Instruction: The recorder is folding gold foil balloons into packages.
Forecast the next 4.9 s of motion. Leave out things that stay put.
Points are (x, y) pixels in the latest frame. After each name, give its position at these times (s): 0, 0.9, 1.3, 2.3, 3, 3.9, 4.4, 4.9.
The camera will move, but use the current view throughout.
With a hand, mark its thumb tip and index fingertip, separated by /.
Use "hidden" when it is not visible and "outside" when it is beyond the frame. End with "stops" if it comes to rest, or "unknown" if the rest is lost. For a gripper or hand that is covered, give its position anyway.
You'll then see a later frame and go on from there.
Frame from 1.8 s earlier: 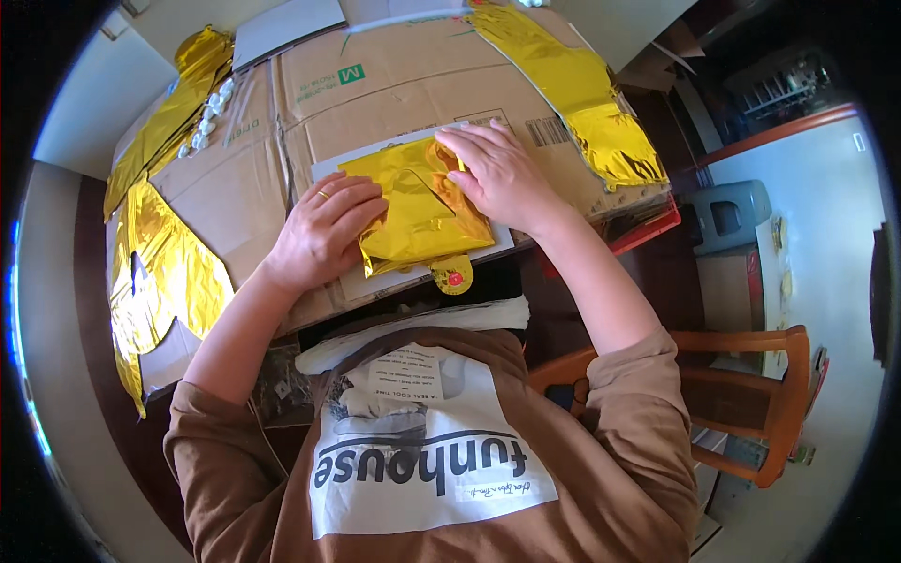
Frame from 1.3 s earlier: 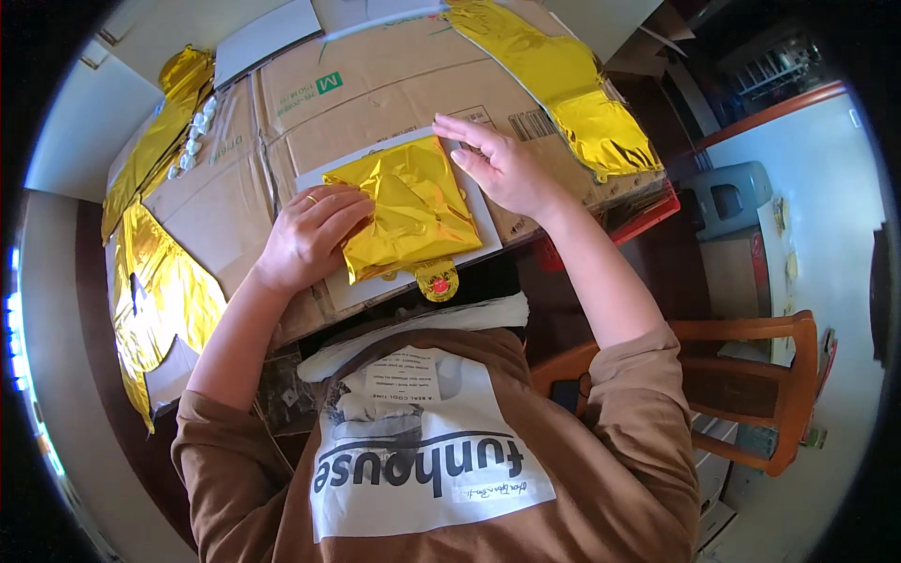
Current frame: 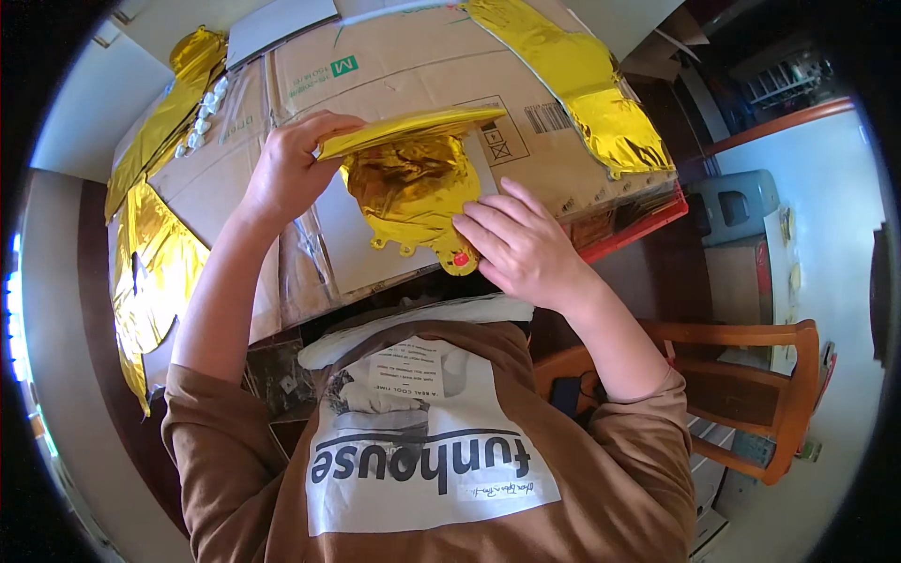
folded gold foil balloon: (414, 172) (402, 144) (402, 144) (407, 179) (395, 198) (403, 200) stops
left hand: (339, 153)/(357, 123) (339, 140)/(356, 114) (340, 142)/(356, 116) (342, 206)/(370, 176) (381, 225)/(357, 136) (406, 234)/(394, 147) stops
right hand: (481, 258)/(462, 222) (427, 133)/(424, 123) (433, 186)/(435, 171) (491, 188)/(487, 174) (448, 178)/(440, 141) (473, 191)/(468, 191) (466, 201)/(467, 199) (457, 206)/(462, 200)

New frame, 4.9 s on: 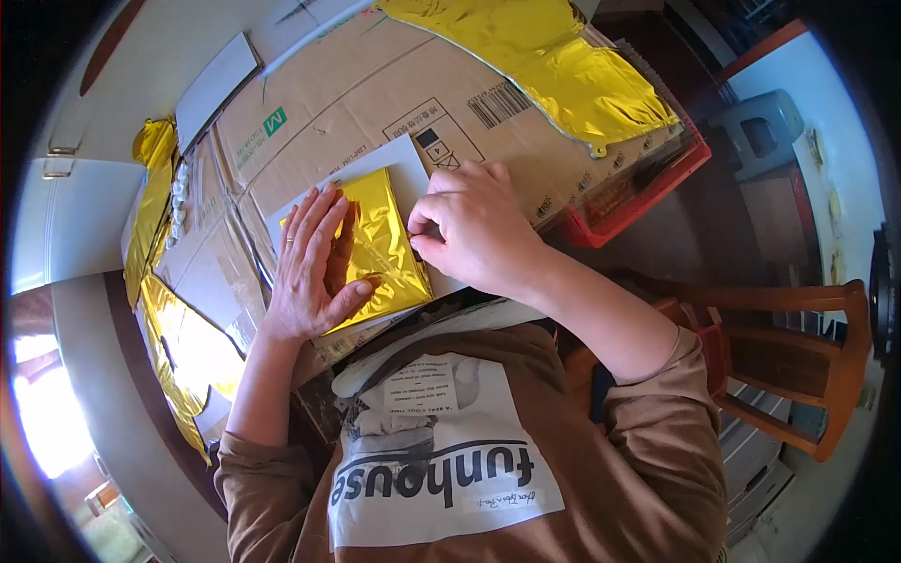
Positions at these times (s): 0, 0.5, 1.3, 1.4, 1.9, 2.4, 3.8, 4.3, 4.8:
folded gold foil balloon: (363, 249) (363, 251) (362, 249) (362, 250) (365, 251) (364, 252) (364, 250) (378, 259) (379, 261)
right hand: (422, 238)/(425, 231) (415, 243)/(424, 238) (442, 265)/(424, 255) (447, 266)/(424, 257) (457, 248)/(422, 252) (380, 280)/(364, 207) (456, 273)/(472, 265) (452, 287)/(470, 297) (450, 277)/(453, 287)

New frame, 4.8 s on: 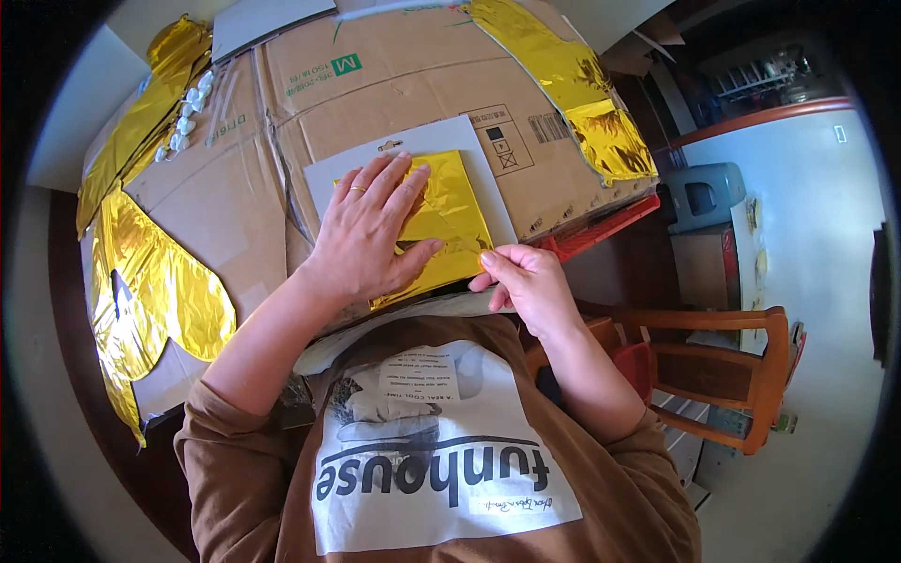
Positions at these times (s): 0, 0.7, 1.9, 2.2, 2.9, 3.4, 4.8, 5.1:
folded gold foil balloon: (420, 225) (416, 215) (414, 224) (415, 220) (422, 201) (419, 203) (412, 207) (409, 210)
left hand: (431, 242)/(420, 169) (433, 249)/(449, 186) (453, 191)/(464, 171) (455, 183)/(462, 166) (441, 228)/(435, 169) (441, 227)/(437, 166) (422, 239)/(388, 143) (426, 267)/(382, 173)
right hand: (482, 253)/(475, 264) (480, 245)/(474, 260) (482, 237)/(489, 224) (487, 239)/(484, 214) (487, 238)/(490, 214) (419, 196)/(432, 134) (418, 207)/(431, 132) unknown

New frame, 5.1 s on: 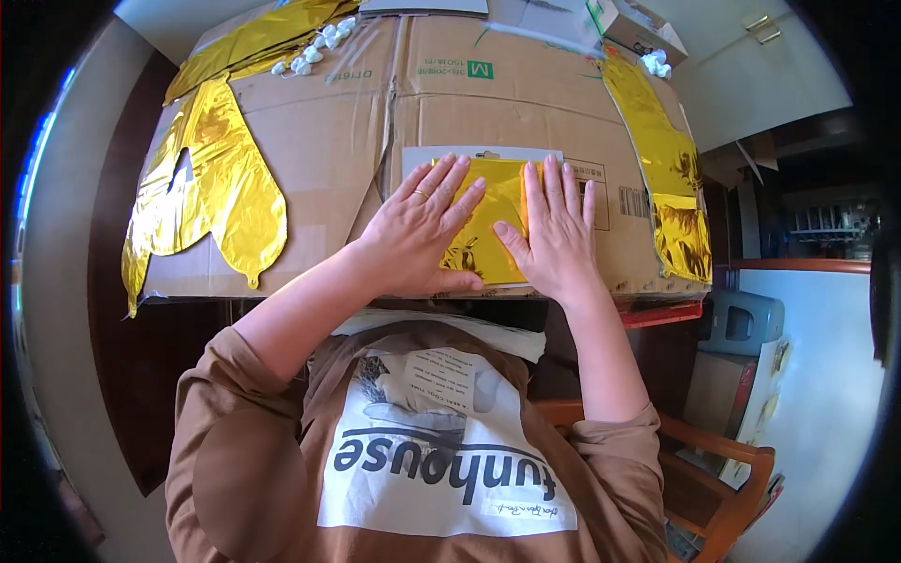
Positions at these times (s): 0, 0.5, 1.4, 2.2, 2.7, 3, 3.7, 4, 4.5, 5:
left hand: (479, 280)/(477, 179) (526, 276)/(530, 171) (517, 281)/(520, 162) (461, 258)/(472, 189) (439, 277)/(453, 185) (480, 257)/(487, 166) (475, 286)/(479, 165) (476, 284)/(476, 165) (471, 282)/(469, 164) (474, 264)/(460, 164)

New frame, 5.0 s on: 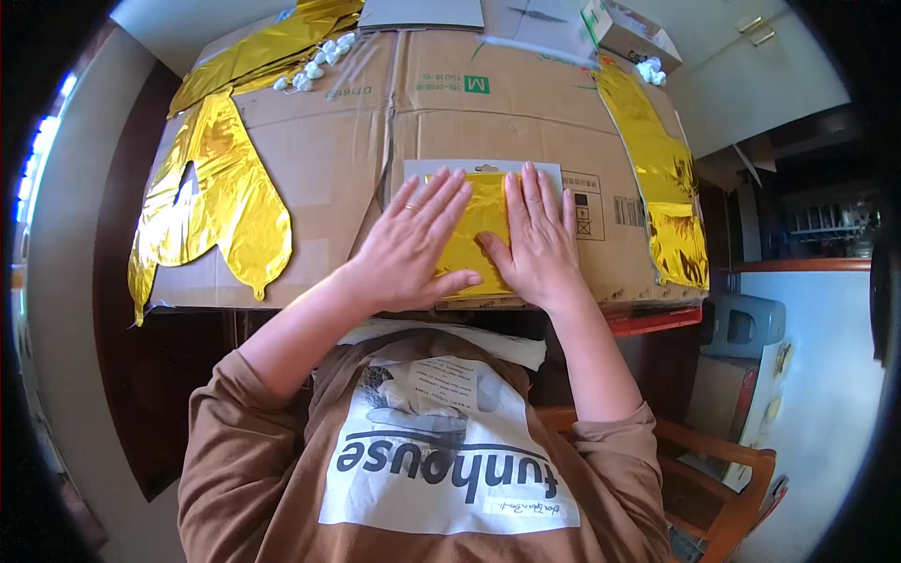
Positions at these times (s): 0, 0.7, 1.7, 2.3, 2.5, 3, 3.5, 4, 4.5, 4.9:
folded gold foil balloon: (481, 235) (489, 228) (464, 235) (464, 235) (464, 235) (481, 226) (487, 221) (494, 218) (494, 197) (503, 191)
small white ribbon coil: hidden hidden (292, 81) (290, 80) (280, 98) (526, 261) (537, 259) (539, 260) (553, 260) (538, 294)
left hand: (473, 277)/(458, 181) (466, 266)/(462, 180) (411, 202)/(402, 150) (352, 193)/(350, 169) (349, 201)/(347, 178) (437, 288)/(454, 254) (434, 274)/(455, 253) (441, 272)/(487, 252) (446, 222)/(459, 213) (462, 187)/(471, 169)
right hand: (483, 234)/(516, 173) (570, 190)/(552, 164) (468, 81)/(468, 83) (323, 93)/(327, 88) (331, 112)/(336, 108) (534, 262)/(538, 256) (532, 247)/(540, 243) (534, 246)/(541, 244) (552, 241)/(553, 235) (546, 273)/(552, 271)

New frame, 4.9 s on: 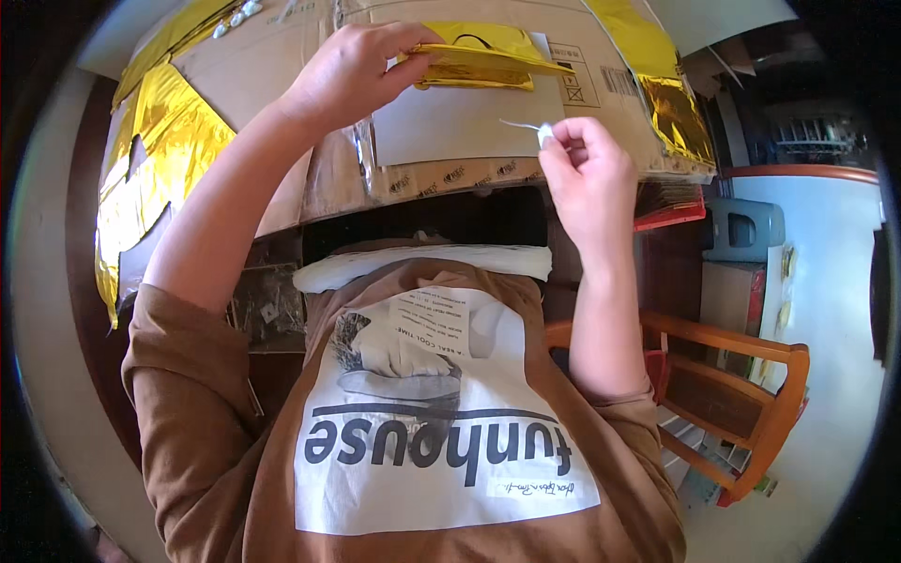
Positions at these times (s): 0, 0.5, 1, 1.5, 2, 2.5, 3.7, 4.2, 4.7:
folded gold foil balloon: (476, 56) (481, 47) (468, 65) (460, 103) (470, 99) (480, 96) (480, 96) (480, 96) (553, 198)
white backing card: (467, 101) (467, 101) (467, 101) (467, 101) (467, 101) (467, 101) (467, 101) (467, 101) (545, 190)
clear plastic bag: hidden hidden hidden hidden hidden outside (449, 16) (435, 17) (440, 45)
left hand: (428, 57)/(435, 39) (423, 50)/(436, 33) (420, 127)/(439, 84) (430, 139)/(423, 50) (461, 151)/(434, 63) (466, 153)/(435, 67) outside (401, 36)/(410, 26) (402, 73)/(412, 60)
right hand: (544, 136)/(550, 135) (483, 98)/(480, 60) (535, 59)/(533, 40) (483, 92)/(496, 50) (491, 87)/(493, 40) outside (492, 31)/outside (604, 172)/(629, 149) (576, 245)/(562, 230)

